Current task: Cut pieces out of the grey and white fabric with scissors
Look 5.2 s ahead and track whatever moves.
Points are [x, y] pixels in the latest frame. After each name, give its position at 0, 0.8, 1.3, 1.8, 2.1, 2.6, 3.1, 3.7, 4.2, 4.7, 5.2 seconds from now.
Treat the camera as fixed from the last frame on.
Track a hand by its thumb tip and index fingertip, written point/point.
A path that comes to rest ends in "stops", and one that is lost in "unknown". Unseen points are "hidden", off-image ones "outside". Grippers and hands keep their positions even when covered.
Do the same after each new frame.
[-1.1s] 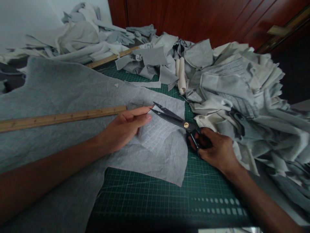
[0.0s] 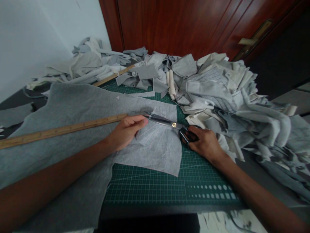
left hand: [150, 122]/[146, 129] [149, 123]/[149, 127] [149, 123]/[146, 128] [150, 123]/[152, 121] [150, 122]/[152, 122] [149, 122]/[150, 126] [148, 123]/[150, 127] [149, 122]/[153, 119] [149, 121]/[152, 123] stops

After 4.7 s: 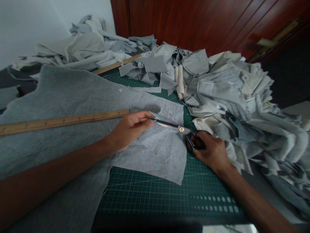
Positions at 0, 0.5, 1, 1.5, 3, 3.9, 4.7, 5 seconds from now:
black tailor's scissors: [181, 129] [181, 129] [182, 129] [188, 127] [184, 129] [183, 128] [189, 125] [185, 131]

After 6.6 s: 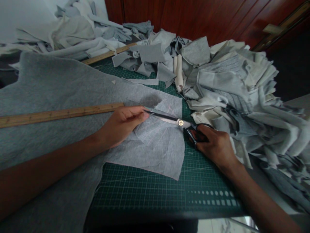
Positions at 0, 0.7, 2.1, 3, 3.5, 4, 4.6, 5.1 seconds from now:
black tailor's scissors: [181, 123] [186, 119] [179, 123] [181, 121] [180, 123] stops
left hand: [148, 116]/[150, 122] [148, 114]/[150, 117] [149, 116]/[153, 118] [150, 114]/[150, 121] [148, 114]/[152, 115] [149, 114]/[151, 120] [148, 114]/[150, 122] [149, 114]/[151, 118]

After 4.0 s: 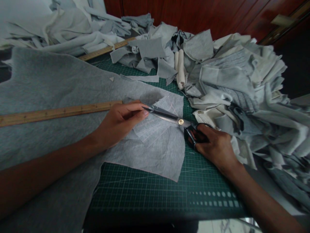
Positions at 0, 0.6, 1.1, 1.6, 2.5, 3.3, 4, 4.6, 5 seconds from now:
black tailor's scissors: [181, 122] [181, 122] [182, 123] [180, 122] [234, 97] [196, 103] [186, 98] [184, 101] [173, 104]
small grey fabric piece: [150, 124] [150, 123] [150, 124] [151, 124] [154, 118] [142, 124] [145, 122] [148, 114] [147, 114]
left hand: [148, 113]/[151, 119] [148, 113]/[149, 122] [148, 113]/[151, 117] [147, 113]/[151, 119] [149, 113]/[152, 112] [133, 103]/[134, 111] [144, 111]/[147, 106] [141, 99]/[142, 111] [139, 98]/[141, 111]
right hand: [196, 137]/[199, 140] [198, 136]/[198, 140] [195, 139]/[198, 138] [196, 138]/[198, 140] [219, 124]/[212, 133] [191, 118]/[194, 121] [173, 122]/[179, 114] [174, 124]/[180, 115] [172, 127]/[178, 117]

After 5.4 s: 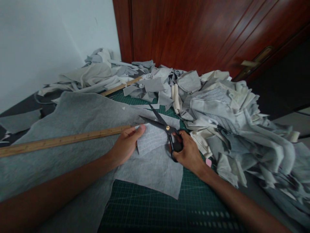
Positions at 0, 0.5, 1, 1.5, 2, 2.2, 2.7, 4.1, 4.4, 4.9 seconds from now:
left hand: [147, 126]/[146, 136] [147, 127]/[144, 137] [148, 130]/[150, 132] [151, 131]/[151, 131] [150, 133]/[150, 135] [150, 133]/[147, 141] [149, 133]/[145, 142] stops
right hand: [173, 147]/[176, 139] [178, 148]/[178, 142] [183, 141]/[183, 139] [184, 140]/[184, 139] [183, 145]/[182, 142] [181, 145]/[181, 143] [181, 147]/[181, 144] [181, 145]/[181, 146] [180, 145]/[180, 145] [178, 144]/[179, 144]

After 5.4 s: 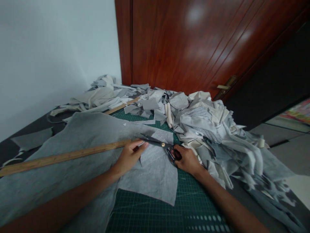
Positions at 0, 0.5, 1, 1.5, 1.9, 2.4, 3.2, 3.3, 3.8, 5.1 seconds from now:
black tailor's scissors: [163, 145] [162, 144] [162, 145] [162, 145] [159, 145] [158, 147] [158, 148] [158, 149] [156, 151] [155, 146]
left hand: [147, 144]/[148, 149] [147, 144]/[149, 148] [147, 144]/[147, 148] [147, 144]/[146, 150] [148, 145]/[143, 153] [151, 148]/[141, 156] [152, 153]/[149, 150] [152, 154]/[149, 150] [151, 152]/[153, 151] [148, 147]/[151, 143]
right hand: [175, 157]/[174, 156] [176, 158]/[173, 156] [174, 157]/[173, 156] [175, 157]/[173, 155] [172, 156]/[170, 153] [171, 159]/[169, 155] [172, 162]/[172, 157] [173, 162]/[172, 158] [171, 165]/[169, 159] [167, 158]/[163, 150]

